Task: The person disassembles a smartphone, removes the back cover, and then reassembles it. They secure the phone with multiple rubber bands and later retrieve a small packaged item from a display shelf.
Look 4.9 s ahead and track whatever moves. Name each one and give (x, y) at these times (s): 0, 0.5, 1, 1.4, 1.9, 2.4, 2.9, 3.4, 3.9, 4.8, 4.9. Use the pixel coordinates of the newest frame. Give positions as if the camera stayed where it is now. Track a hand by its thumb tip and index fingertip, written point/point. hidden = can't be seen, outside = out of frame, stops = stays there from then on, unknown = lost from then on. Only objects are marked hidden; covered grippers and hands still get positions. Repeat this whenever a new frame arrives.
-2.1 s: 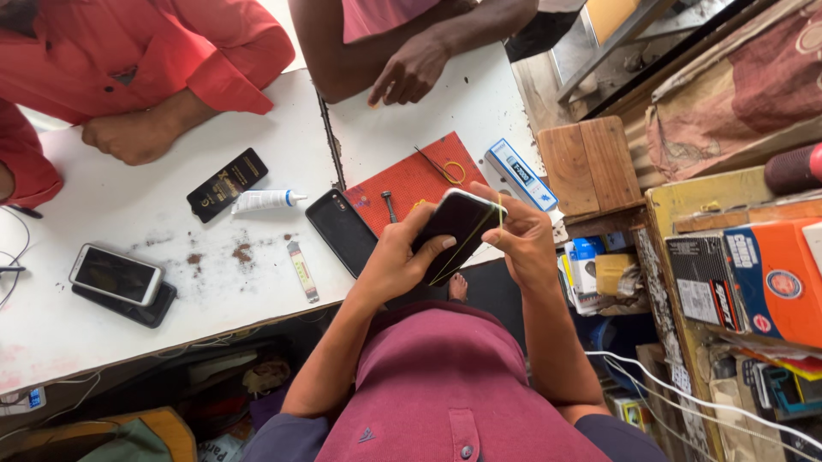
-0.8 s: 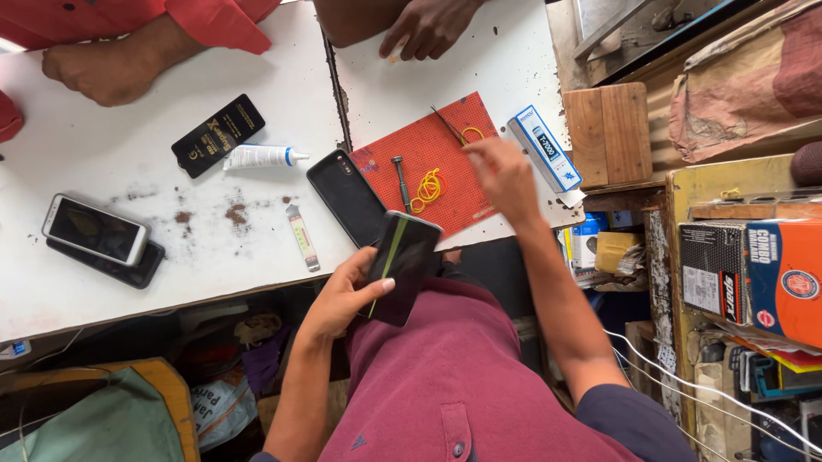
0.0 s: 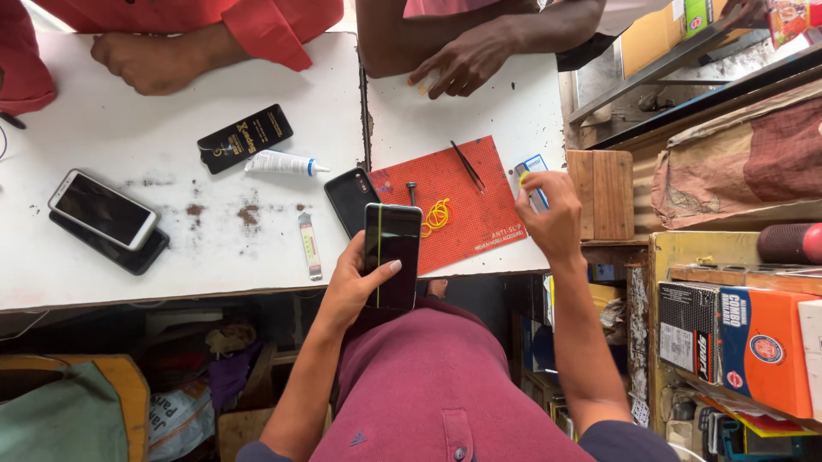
black smartphone with white edge: (392, 255) (421, 257) (333, 156) (390, 145) (482, 199) (497, 235) (430, 275) (392, 320) (397, 317) (395, 307) (393, 308)
yellow rubber band: (379, 250) (411, 245) (311, 163) (385, 159) (462, 193) (487, 227) (431, 263) (390, 306) (398, 303) (403, 292) hidden
yellow rubber band: (524, 180) (483, 227) (421, 247) (471, 236) (514, 229) (550, 229) (436, 286) (406, 322) (413, 321) (417, 310) (414, 311)
yellow rubber band: hidden hidden hidden hidden hidden hidden hidden (439, 212) (437, 210) (441, 396) (444, 353)
left hand: (399, 266)/(394, 237) (430, 260)/(424, 238) (339, 161)/(325, 145) (373, 144)/(391, 137) (480, 222)/(467, 167) (488, 254)/(490, 223) (427, 285)/(428, 257) (393, 335)/(392, 301) (409, 347)/(391, 295) (413, 336)/(393, 289) (413, 335)/(390, 284)
right hand: (523, 191)/(527, 191) (484, 230)/(518, 182) (456, 288)/(453, 290) (546, 274)/(544, 298) (493, 243)/(503, 199) (550, 247)/(545, 205) (476, 279)/(472, 258) (441, 206)/(451, 206) (436, 194)/(446, 199) (468, 390)/(444, 381) (465, 356)/(438, 325)

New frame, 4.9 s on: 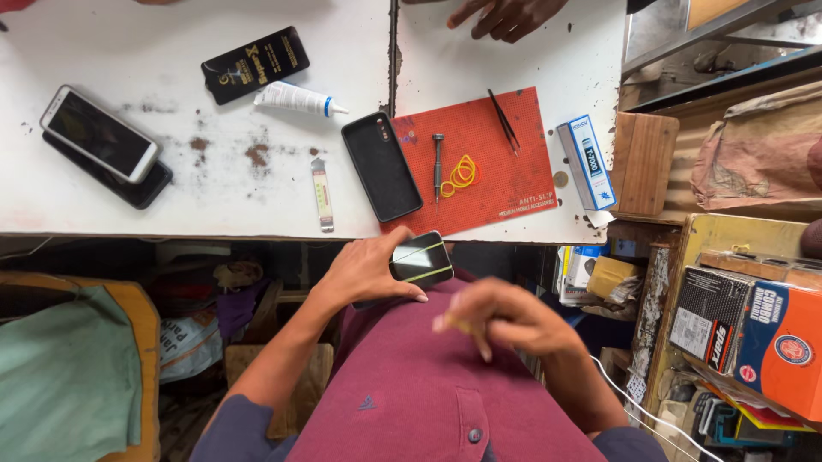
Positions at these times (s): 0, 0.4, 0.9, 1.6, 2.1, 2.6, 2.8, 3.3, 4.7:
black smartphone with white edge: (406, 268) (421, 231) (382, 180) (373, 159) (429, 176) (442, 187) (436, 178) (471, 201) (354, 206)
yellow rubber band: (457, 325) (449, 195) (455, 217) (434, 205) (494, 220) (469, 206) (478, 208) (482, 197) (343, 166)
left hand: (424, 299)/(405, 243) (434, 259)/(422, 210) (410, 206)/(392, 143) (410, 183)/(378, 119) (462, 216)/(438, 139) (460, 217)/(452, 153) (460, 212)/(443, 145) (502, 236)/(476, 163) (356, 209)/(345, 169)
right hand: (479, 329)/(455, 295) (438, 240)/(458, 186) (586, 269)/(595, 268) (491, 247)/(489, 258) (570, 224)/(554, 231) (491, 228)/(488, 226) (527, 254)/(516, 271) (548, 233)/(561, 181) (470, 155)/(474, 152)

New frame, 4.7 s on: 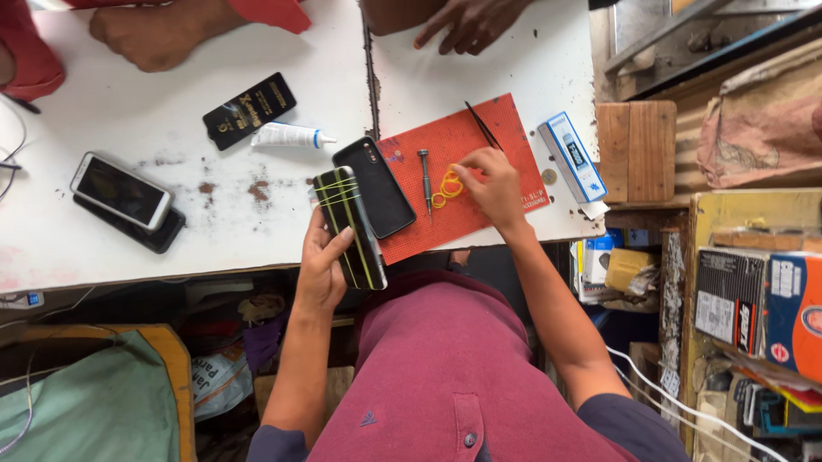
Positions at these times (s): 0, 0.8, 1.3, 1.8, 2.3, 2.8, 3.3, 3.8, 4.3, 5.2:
black smartphone with white edge: (349, 228) (371, 203) (369, 207) (374, 211) (381, 213) (387, 208) (426, 210) (410, 223) (364, 198) (399, 207)
yellow rubber band: (335, 193) (329, 192) (329, 196) (334, 200) (343, 203) (345, 206) (389, 213) (386, 261) (346, 242) (370, 245)
yellow rubber band: (455, 176) (490, 217) (473, 210) (468, 226) (458, 216) (433, 210) (461, 204) (437, 219) (485, 225) (450, 224)
left hand: (351, 231)/(338, 195) (373, 203)/(370, 196) (372, 209)/(371, 204) (375, 211)/(372, 203) (385, 217)/(381, 207) (381, 209)/(385, 195) (383, 210)/(334, 169) (416, 218)/(417, 169) (361, 181)/(357, 140) (413, 209)/(424, 160)
right hand: (455, 167)/(459, 164) (490, 218)/(490, 203) (483, 219)/(483, 199) (475, 228)/(474, 201) (470, 226)/(462, 195) (421, 228)/(444, 179) (462, 213)/(467, 208) (456, 229)/(455, 239) (616, 287)/(611, 314) (470, 229)/(459, 217)

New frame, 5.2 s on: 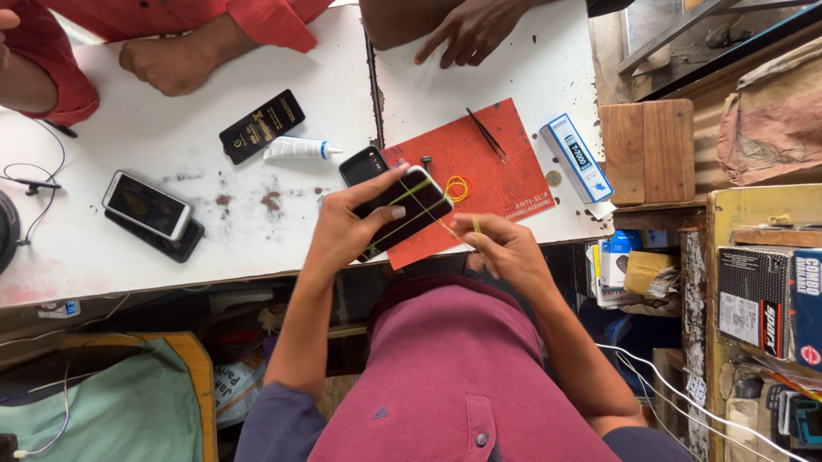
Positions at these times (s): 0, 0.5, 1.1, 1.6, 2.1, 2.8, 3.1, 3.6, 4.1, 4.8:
black smartphone with white edge: (396, 213) (402, 214) (371, 206) (418, 237) (393, 217) (425, 240) (406, 248) (368, 211) (410, 219) (418, 229)
yellow rubber band: (369, 250) (376, 255) (354, 247) (364, 252) (374, 257) (379, 277) (381, 285) (364, 251) hidden hidden
yellow rubber band: (450, 228) (442, 219) (452, 236) (444, 234) (449, 243) (455, 233) (425, 231) (373, 180) (435, 211) (446, 221)
yellow rubber band: hidden hidden hidden hidden hidden hidden hidden (461, 188) (480, 201) (477, 278)
left hand: (410, 214)/(417, 167) (406, 207)/(404, 160) (367, 197)/(361, 156) (418, 239)/(446, 210) (391, 207)/(386, 167) (418, 241)/(450, 218) (408, 246)/(403, 214) (366, 234)/(339, 187) (388, 236)/(395, 179) (395, 244)/(403, 183)
right hand: (469, 233)/(459, 222) (467, 232)/(461, 219) (563, 280)/(552, 312) (447, 222)/(439, 217) (494, 295)/(499, 302) (459, 235)/(452, 216) (480, 203)/(477, 201) (462, 184)/(466, 175) (500, 196)/(496, 180) (476, 286)/(459, 261)

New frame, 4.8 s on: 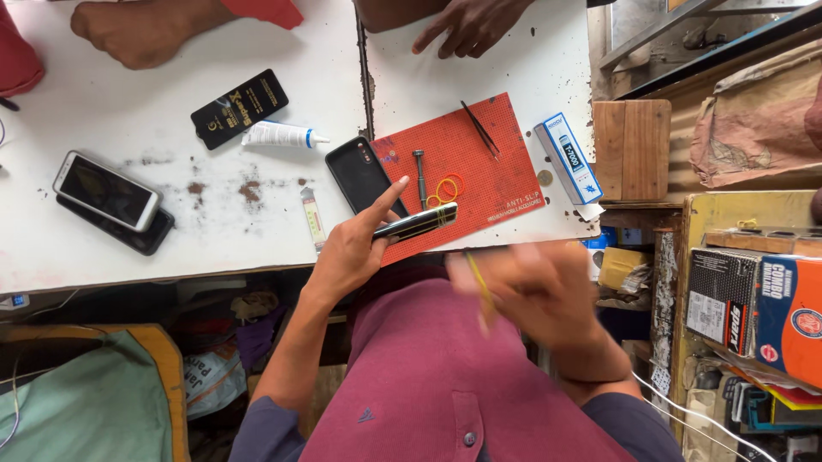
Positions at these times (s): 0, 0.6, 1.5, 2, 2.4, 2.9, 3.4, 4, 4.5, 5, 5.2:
black smartphone with white edge: (414, 223) (396, 205) (392, 175) (441, 289) (336, 164) (405, 195) (455, 256) (394, 181) (431, 185) (440, 199) (440, 201)
yellow rubber band: hidden (353, 251) (273, 335) hidden hidden (376, 354) (374, 333) (371, 313) (451, 304) (430, 292) (420, 292)
yellow rubber band: (443, 216) (420, 182) (406, 146) (374, 135) (348, 126) (419, 175) (421, 161) (423, 148) (442, 160) (462, 183) (464, 188)
yellow rubber band: (480, 282) (421, 222) (496, 261) (441, 203) (410, 234) (460, 232) (445, 222) (424, 240) (483, 219) (501, 221) (493, 227)
left hand: (387, 237)/(400, 174) (375, 220)/(372, 187) (378, 190)/(368, 156) (410, 272)/(430, 261) (319, 181)/(295, 135) (380, 203)/(372, 168) (410, 246)/(437, 240) (367, 187)/(359, 147) (399, 198)/(392, 160) (402, 204)/(398, 170) (403, 208)/(403, 174)
right hand: (478, 289)/(464, 265) (440, 236)/(449, 172) (565, 244)/(483, 165) (436, 197)/(440, 144) (475, 298)/(475, 290) (501, 240)/(501, 168) (442, 216)/(436, 166) (461, 304)/(462, 301) (508, 237)/(517, 189) (503, 216)/(486, 181) (498, 219)/(483, 188)

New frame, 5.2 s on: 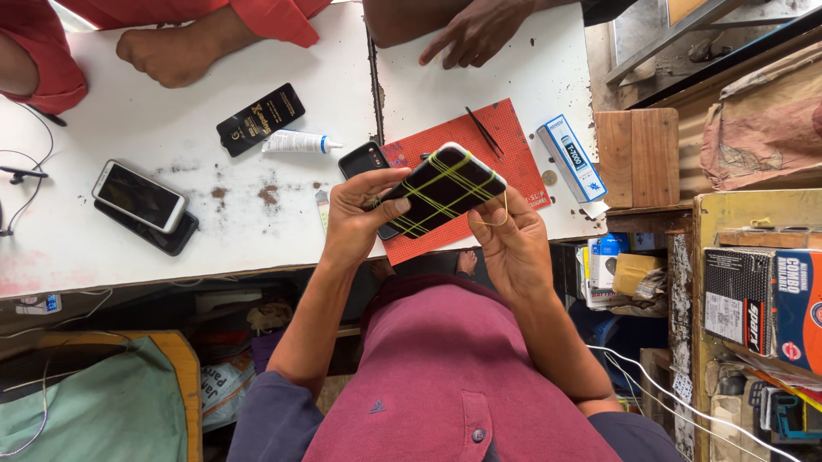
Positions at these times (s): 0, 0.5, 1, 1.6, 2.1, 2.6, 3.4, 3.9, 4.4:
black smartphone with white edge: (441, 191) (430, 228) (430, 226) (395, 186) (407, 180) (428, 174) (477, 190) (464, 217) hidden
yellow rubber band: (408, 226) hidden hidden (404, 219) (435, 199) (447, 199) (489, 253) outside hidden
yellow rubber band: (461, 177) (461, 228) (431, 187) (400, 145) (415, 140) (436, 133) (456, 163) (440, 194) hidden
yellow rubber band: (491, 216) (422, 230) (435, 234) (392, 190) (404, 186) (427, 181) (475, 187) (463, 217) hidden
left hand: (408, 204)/(407, 172) (385, 226)/(420, 210) (416, 236)/(442, 208) (375, 199)/(369, 170) (383, 195)/(375, 169) (405, 190)/(394, 171) (380, 307)/(369, 302) outside outside
right hand: (498, 211)/(484, 185) (476, 243)/(464, 213) (441, 232)/(442, 214) (430, 228)/(441, 197) (418, 228)/(431, 202) (444, 211)/(460, 173) (502, 187)/(496, 164) (369, 256)/(358, 250) (221, 313)/(212, 315)

